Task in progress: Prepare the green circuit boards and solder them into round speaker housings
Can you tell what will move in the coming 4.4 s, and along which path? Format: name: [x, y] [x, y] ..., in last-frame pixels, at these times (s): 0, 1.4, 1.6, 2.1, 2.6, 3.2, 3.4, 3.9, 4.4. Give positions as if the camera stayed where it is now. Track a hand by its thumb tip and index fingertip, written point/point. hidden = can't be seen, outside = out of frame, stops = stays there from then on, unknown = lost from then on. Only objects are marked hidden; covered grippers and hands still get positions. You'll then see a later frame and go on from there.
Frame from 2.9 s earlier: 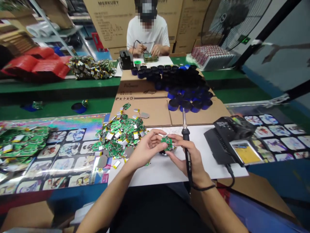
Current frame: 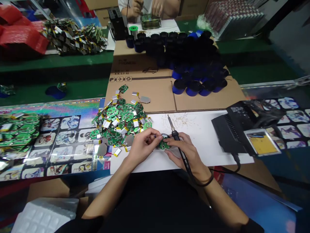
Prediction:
black soldering iron: [178, 144] [179, 145] [180, 143] [203, 148] [194, 151] [194, 153] [197, 153] [184, 146] [182, 141]
left hand: [162, 137]/[160, 138] [160, 144]/[160, 146] [160, 145]/[160, 147] [160, 144]/[162, 146] [161, 144]/[161, 146] [160, 144]/[161, 146] [160, 144]/[161, 146] [161, 144]/[161, 146] [162, 146]/[164, 145]
right hand: [168, 150]/[166, 144] [167, 150]/[166, 145] [169, 151]/[168, 145] [196, 144]/[196, 143] [188, 149]/[188, 148] [188, 151]/[188, 150] [192, 150]/[192, 150] [172, 153]/[171, 144] [170, 148]/[169, 140]

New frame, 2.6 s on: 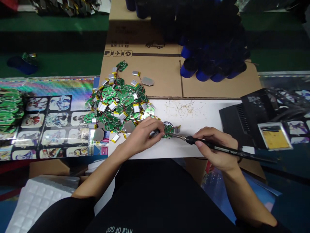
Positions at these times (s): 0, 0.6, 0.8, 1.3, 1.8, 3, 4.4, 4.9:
black soldering iron: [201, 142] [201, 144] [204, 145] [190, 136] [188, 131] [199, 133] [194, 165] [209, 158]
right hand: [195, 140]/[195, 139] [193, 142]/[194, 141] [199, 141]/[199, 141] [176, 143]/[176, 133] [173, 137]/[173, 129] [189, 137]/[185, 126] [188, 159]/[187, 159] [198, 153]/[207, 149]

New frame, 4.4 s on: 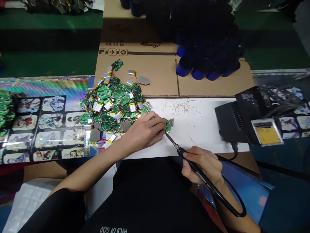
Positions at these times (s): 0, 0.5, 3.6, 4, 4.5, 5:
black soldering iron: [190, 162] [205, 155] [173, 126] [170, 130] [185, 123] [198, 133]
round blue-black speaker housing: [184, 67] [184, 67] [188, 62] [181, 49] [162, 148] [167, 139]
left hand: [165, 130]/[165, 131] [165, 130]/[166, 131] [185, 83]/[186, 66] [180, 60]/[171, 55] [160, 155]/[159, 150] [159, 110]/[158, 107]
right hand: [185, 157]/[183, 157] [194, 150]/[203, 147] [164, 129]/[162, 125] [161, 131]/[159, 125] [173, 123]/[174, 119] [180, 133]/[185, 129]

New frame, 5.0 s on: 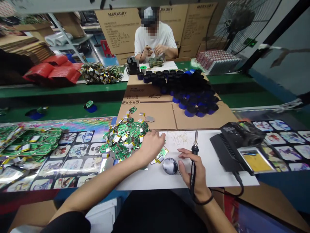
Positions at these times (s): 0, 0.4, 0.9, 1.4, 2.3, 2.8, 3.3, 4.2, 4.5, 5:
black soldering iron: [194, 161] [194, 149] [181, 138] [183, 134] [175, 137] [187, 146] [188, 152] [195, 173] [184, 169] [185, 163]
round blue-black speaker housing: [170, 166] [170, 166] [170, 166] [170, 166] [170, 166] [170, 166] [170, 166] [170, 166] [166, 165] [168, 158]
green circuit board with battery: hidden [162, 133] [159, 128] [156, 123] [151, 137] [166, 138] [169, 148] [176, 168] [170, 167] [169, 161]
left hand: [162, 141]/[162, 138] [164, 134]/[167, 131] [154, 129]/[160, 127] [154, 123]/[150, 119] [151, 136]/[148, 132] [166, 134]/[166, 136] [169, 146]/[167, 139] [169, 153]/[167, 154] [163, 154]/[161, 158] [166, 159]/[165, 159]
right hand: [181, 161]/[183, 157] [177, 151]/[182, 144] [170, 138]/[170, 133] [169, 135]/[173, 130] [163, 139]/[165, 134] [169, 146]/[172, 144] [169, 159]/[175, 149] [178, 176]/[182, 167] [173, 174]/[171, 167] [173, 167]/[172, 160]

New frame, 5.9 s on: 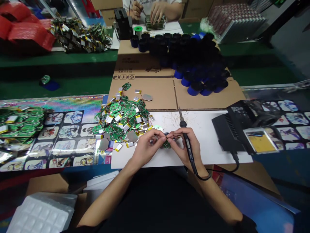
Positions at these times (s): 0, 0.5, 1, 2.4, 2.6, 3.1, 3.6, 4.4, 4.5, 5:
black soldering iron: [186, 135] [186, 134] [186, 135] [205, 149] [199, 150] [197, 150] [197, 150] [192, 147] [186, 147] [187, 139]
left hand: [166, 138]/[165, 138] [167, 139]/[167, 140] [166, 138]/[164, 139] [162, 144]/[164, 146] [162, 144]/[164, 146] [162, 143]/[164, 146] [162, 144]/[164, 146] [163, 143]/[165, 146] [164, 144]/[165, 145] [168, 143]/[168, 143]
right hand: [168, 139]/[175, 133] [169, 138]/[175, 133] [170, 141]/[175, 135] [197, 144]/[199, 143] [190, 147]/[194, 147] [189, 148]/[191, 147] [190, 148]/[191, 148] [179, 150]/[178, 141] [171, 151]/[171, 142] [174, 146]/[172, 138]

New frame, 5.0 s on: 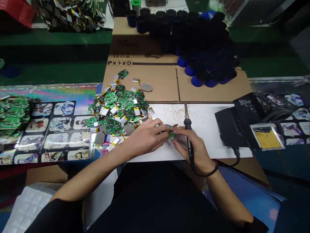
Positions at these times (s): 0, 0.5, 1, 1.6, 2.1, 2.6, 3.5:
black soldering iron: [189, 134] [220, 165] [198, 169] [197, 169] [202, 173] [221, 170] [205, 148]
green circuit board with battery: [171, 135] [172, 135] [171, 135] hidden hidden hidden [168, 127]
left hand: [168, 138]/[168, 137] [169, 135]/[165, 136] [169, 135]/[165, 136] [168, 134]/[165, 137] [167, 133]/[165, 137] [167, 134]/[165, 138] [166, 136]/[161, 132]
right hand: [175, 141]/[173, 133] [218, 164]/[220, 158] [192, 164]/[192, 160] [191, 164]/[191, 160] [195, 168]/[195, 164] [213, 162]/[215, 160] [199, 142]/[200, 140]

